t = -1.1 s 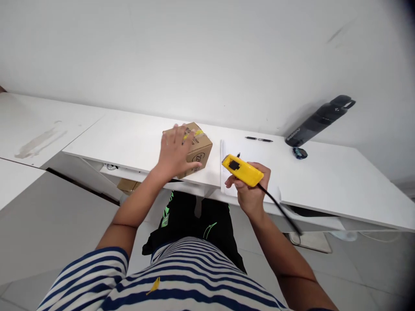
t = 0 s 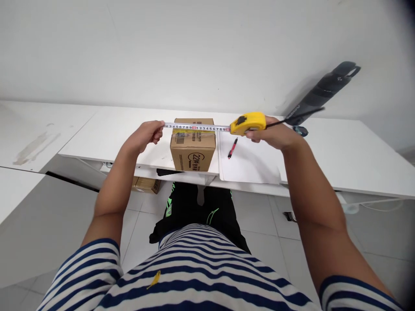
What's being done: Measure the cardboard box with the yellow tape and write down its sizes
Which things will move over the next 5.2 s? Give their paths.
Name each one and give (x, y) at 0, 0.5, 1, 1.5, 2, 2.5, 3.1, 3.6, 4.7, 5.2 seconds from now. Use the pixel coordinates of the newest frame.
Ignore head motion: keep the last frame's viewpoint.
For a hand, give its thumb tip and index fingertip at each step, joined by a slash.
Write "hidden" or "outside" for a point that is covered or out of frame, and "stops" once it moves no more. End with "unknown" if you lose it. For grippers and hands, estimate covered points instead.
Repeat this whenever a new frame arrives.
yellow tape measure: (248, 124) (232, 125) (248, 127) (234, 147) (237, 152) (269, 133) (221, 135) (228, 138) (232, 143) (233, 145)
left hand: (165, 124)/(158, 134) (183, 129)/(177, 141) (175, 131)/(171, 125) (194, 145)/(172, 137) (193, 145)/(175, 139) (174, 152)/(165, 145) (155, 142)/(157, 134) (173, 146)/(171, 133) (174, 143)/(174, 132) (173, 141)/(163, 126)
right hand: (243, 138)/(240, 129) (226, 140)/(223, 128) (232, 138)/(238, 132) (219, 153)/(228, 145) (220, 158)/(230, 149) (249, 140)/(259, 146) (213, 148)/(215, 137) (220, 151)/(222, 143) (221, 155)/(221, 138) (222, 152)/(226, 140)

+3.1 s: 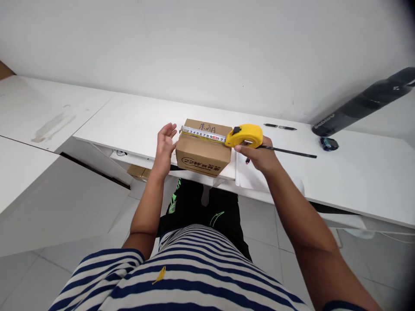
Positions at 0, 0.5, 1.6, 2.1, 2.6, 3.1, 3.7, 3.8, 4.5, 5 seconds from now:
yellow tape measure: (244, 136) (251, 140) (256, 147) (256, 149) (246, 184) stops
red pen: (248, 160) (248, 160) (248, 160) (248, 160) (248, 160) (251, 149) (269, 156) (267, 156) stops
left hand: (172, 136)/(174, 127) (189, 142)/(188, 128) (190, 138)/(191, 127) (190, 137)/(180, 119) (259, 192)/(251, 175) (248, 202)/(257, 179) (249, 197)/(254, 173) stops
right hand: (232, 150)/(236, 138) (239, 154)/(242, 145) (242, 158)/(243, 139) (243, 156)/(248, 142) (243, 190)/(243, 174) (263, 146)/(252, 143) (247, 148)/(247, 160) (244, 151)/(249, 162) (244, 155)/(249, 164) (244, 155)/(253, 165)

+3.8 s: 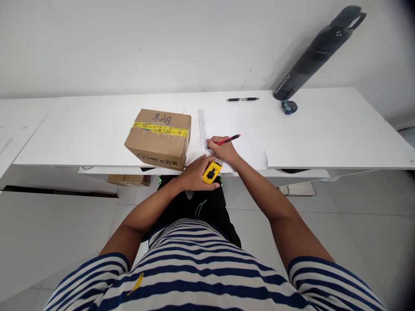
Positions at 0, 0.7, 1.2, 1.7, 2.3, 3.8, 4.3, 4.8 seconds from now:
yellow tape measure: (212, 171) (213, 172) (213, 172) (214, 173) (215, 173) (181, 185) (183, 195) (214, 133)
red pen: (224, 142) (224, 143) (223, 144) (224, 144) (225, 143) (201, 154) stops
left hand: (217, 187)/(219, 160) (218, 187)/(219, 161) (218, 187)/(221, 163) (219, 187)/(221, 162) (219, 188)/(222, 163) (156, 198)/(186, 154) (169, 187)/(159, 179) (134, 123)/(123, 134)
right hand: (205, 140)/(213, 149) (206, 143)/(213, 151) (206, 144)/(217, 152) (207, 143)/(214, 152) (208, 142)/(212, 151) (188, 197)/(173, 203) (191, 202)/(162, 195) (213, 137)/(216, 124)

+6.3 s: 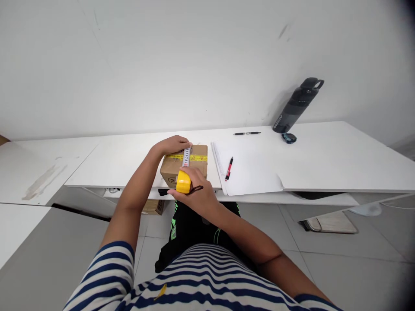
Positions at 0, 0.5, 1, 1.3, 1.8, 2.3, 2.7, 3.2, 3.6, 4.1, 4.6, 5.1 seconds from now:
cardboard box with yellow tape: (184, 164) (184, 164) (165, 157) (179, 160) stops
yellow tape measure: (184, 181) (197, 181) (232, 170) (210, 172) (196, 173) (208, 145) (206, 145) (221, 201) (227, 209) (229, 200) stops
red pen: (229, 168) (229, 168) (229, 168) (229, 168) (229, 168) (229, 168) (229, 168) (229, 168) (229, 168) (241, 157) (243, 162) (243, 164)
left hand: (193, 147)/(189, 152) (196, 139)/(195, 143) (141, 154)/(159, 149) (143, 154)/(146, 155) (173, 166)/(163, 174) unknown
right hand: (168, 195)/(175, 170) (190, 191)/(200, 168) (226, 173)/(245, 161) (206, 182)/(217, 160) (206, 180)/(192, 171) (210, 150)/(207, 135) (210, 152)/(203, 135) (220, 212)/(237, 197) (251, 175)/(241, 163) (237, 160)/(235, 158) (225, 166)/(236, 174) (227, 167)/(234, 175)

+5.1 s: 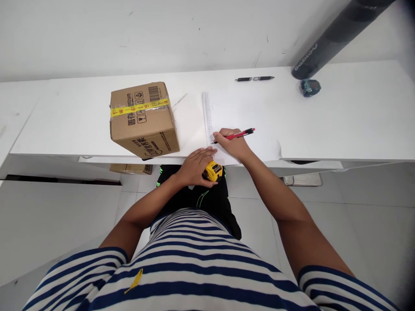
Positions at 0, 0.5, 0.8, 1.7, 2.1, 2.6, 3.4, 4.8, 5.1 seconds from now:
yellow tape measure: (213, 172) (212, 171) (213, 171) (213, 171) (209, 167) (169, 168) (155, 154) (193, 125) (131, 121)
red pen: (235, 136) (236, 134) (236, 135) (238, 134) (238, 137) (187, 153) stops
left hand: (216, 184)/(217, 161) (216, 184)/(217, 161) (216, 184)/(217, 161) (216, 182)/(217, 160) (214, 188)/(214, 158) (152, 187)/(188, 142) (120, 159)/(143, 149) (173, 165)/(155, 107) (114, 143)/(134, 117)
right hand: (213, 132)/(220, 144) (214, 132)/(223, 143) (214, 132)/(225, 143) (218, 131)/(226, 142) (220, 128)/(218, 132) (172, 212)/(195, 167) (164, 168)/(154, 137) (182, 142)/(203, 88) (183, 188)/(182, 189)

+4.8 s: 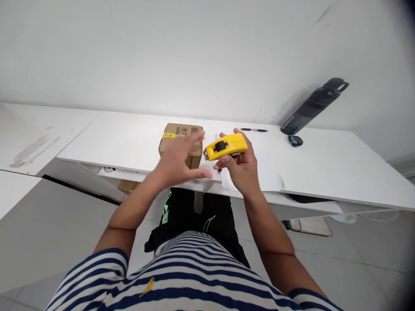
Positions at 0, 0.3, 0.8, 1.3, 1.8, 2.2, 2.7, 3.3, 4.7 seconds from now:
cardboard box with yellow tape: (180, 143) (180, 143) (180, 143) (180, 143) (180, 143) (180, 143) (180, 143) (185, 153) (188, 152)
yellow tape measure: (226, 147) (198, 138) (197, 141) (212, 166) (212, 127) (217, 133) (217, 130) (201, 169) hidden
left hand: (211, 169)/(201, 135) (194, 146)/(194, 137) (195, 152)/(187, 140) (206, 179)/(204, 158) (180, 118)/(177, 125) (170, 130)/(163, 137) (170, 133)/(159, 143) (183, 126)/(175, 136) (176, 170)/(166, 147)
right hand: (220, 155)/(232, 128) (212, 190)/(219, 182) (249, 233)/(257, 227) (231, 180)/(207, 148) (203, 138)/(209, 127) (216, 139)/(221, 122) (215, 138)/(220, 121) (192, 173)/(193, 155) unknown

